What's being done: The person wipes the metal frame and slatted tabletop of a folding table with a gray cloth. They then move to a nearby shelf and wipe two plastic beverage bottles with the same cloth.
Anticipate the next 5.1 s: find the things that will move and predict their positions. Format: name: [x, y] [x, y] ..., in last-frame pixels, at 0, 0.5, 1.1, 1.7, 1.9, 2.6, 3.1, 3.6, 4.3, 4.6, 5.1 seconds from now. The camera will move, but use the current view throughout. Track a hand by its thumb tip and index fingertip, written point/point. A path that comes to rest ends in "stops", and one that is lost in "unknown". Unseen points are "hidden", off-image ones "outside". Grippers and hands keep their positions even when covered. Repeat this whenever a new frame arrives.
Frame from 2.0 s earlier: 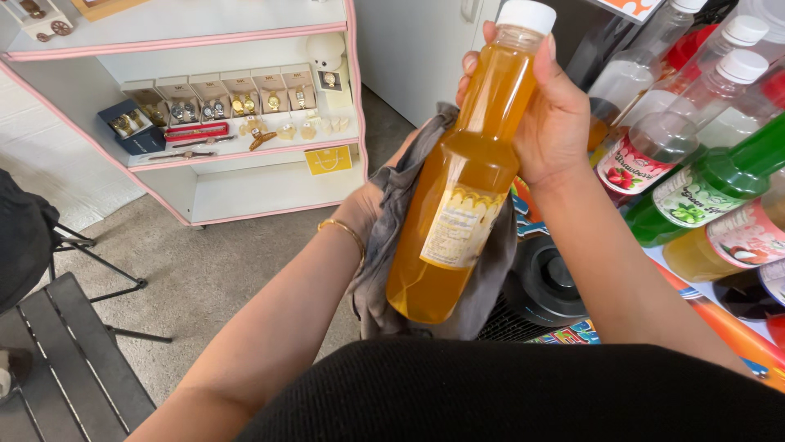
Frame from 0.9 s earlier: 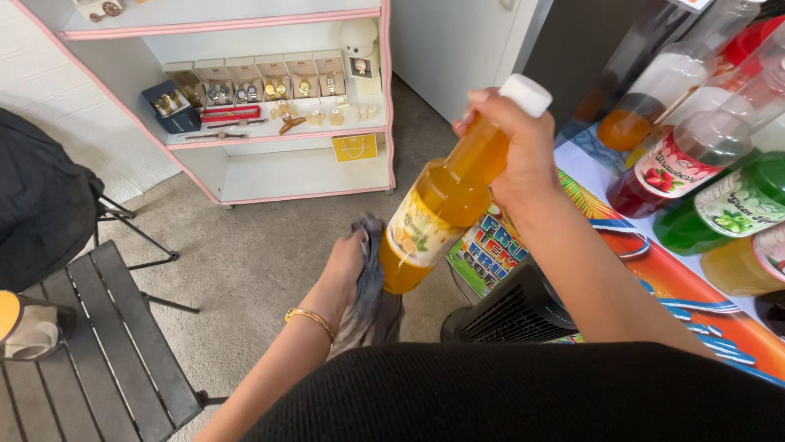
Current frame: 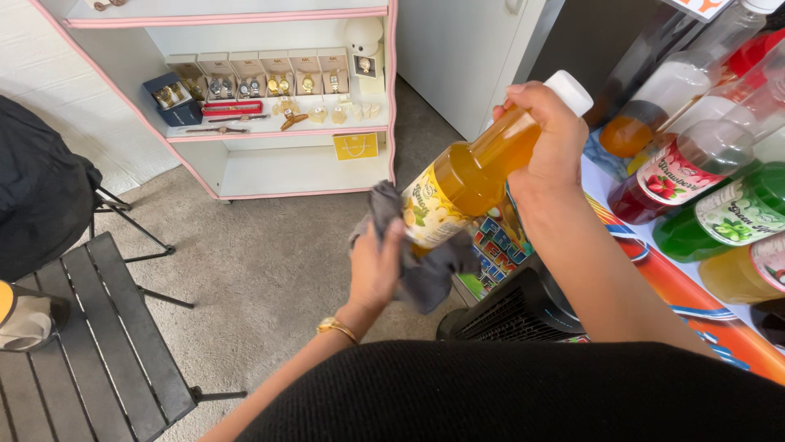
yellow-orange syrup bottle with white cap: [466, 182] [443, 206] [459, 217] [430, 227] [377, 208] [97, 257] [43, 258] [35, 276] [56, 235] stops
gray cloth: [420, 260] [390, 307] [386, 153] [424, 156] [360, 238] [235, 342] [230, 353] [109, 332] [93, 304] [106, 271] [207, 163]
left hand: [401, 221]/[389, 215] [388, 216]/[410, 221] [357, 122]/[404, 144] [407, 125]/[402, 108] [303, 177]/[298, 157] [207, 301]/[182, 328] [206, 331]/[193, 348] [21, 334]/[26, 331] [40, 269]/[12, 267] [40, 221]/[54, 215] [206, 154]/[224, 141]
right hand: [524, 91]/[520, 96] [454, 136]/[450, 127] [451, 172]/[447, 162] [399, 182]/[392, 158] [347, 179]/[347, 172] [115, 256]/[107, 235] [72, 256]/[51, 240] [59, 273]/[38, 257] [61, 254]/outside [89, 218]/[87, 231] [203, 59]/[190, 72]

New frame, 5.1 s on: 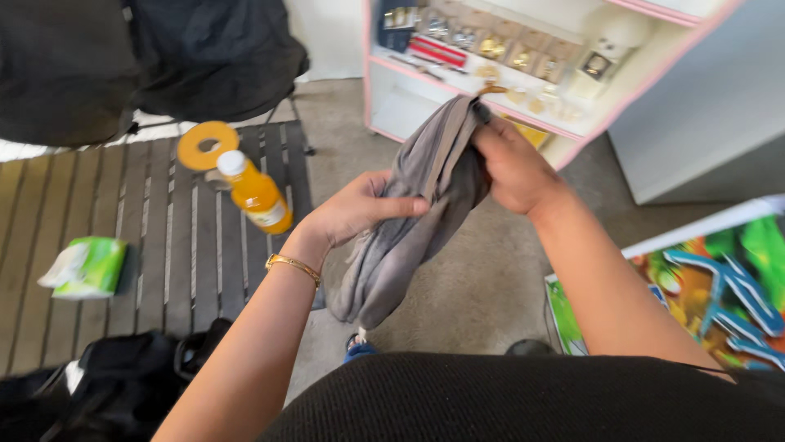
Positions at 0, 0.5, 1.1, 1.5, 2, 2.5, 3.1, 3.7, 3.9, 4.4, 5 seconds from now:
gray cloth: [411, 209] [529, 245] [615, 301] [672, 291] [703, 266] [738, 183] [586, 265] [601, 277] [585, 276] [580, 272] [544, 263]
strawberry syrup bottle with red label: outside outside outside outside outside [710, 243] [605, 319] [613, 333] [606, 336] [613, 329] [615, 329]
left hand: [426, 208]/[433, 193] [525, 248]/[508, 257] [667, 219]/[678, 214] [720, 235]/[748, 217] [738, 193]/[742, 169] outside [672, 128]/[632, 167] [665, 218]/[664, 210] [647, 203]/[638, 207] [637, 207]/[632, 199] [575, 167]/[573, 186]
right hand: [465, 118]/[442, 121] [622, 186]/[594, 183] outside outside outside [775, 185]/[773, 165] [618, 268]/[604, 238] [633, 261]/[596, 248] [626, 260]/[587, 250] [636, 251]/[594, 249] [639, 268]/[595, 248]

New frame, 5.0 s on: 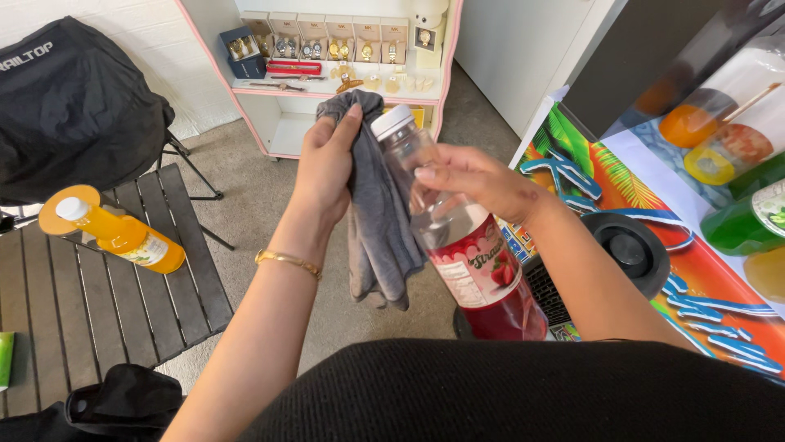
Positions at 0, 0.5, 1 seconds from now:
gray cloth: [374, 203] [387, 201] [420, 217]
strawberry syrup bottle with red label: [460, 233] [478, 220] [475, 218]
left hand: [354, 105]/[363, 123] [405, 129]/[407, 118] [436, 135]/[435, 111]
right hand: [425, 173]/[404, 170] [442, 156]/[430, 146] [440, 160]/[446, 133]

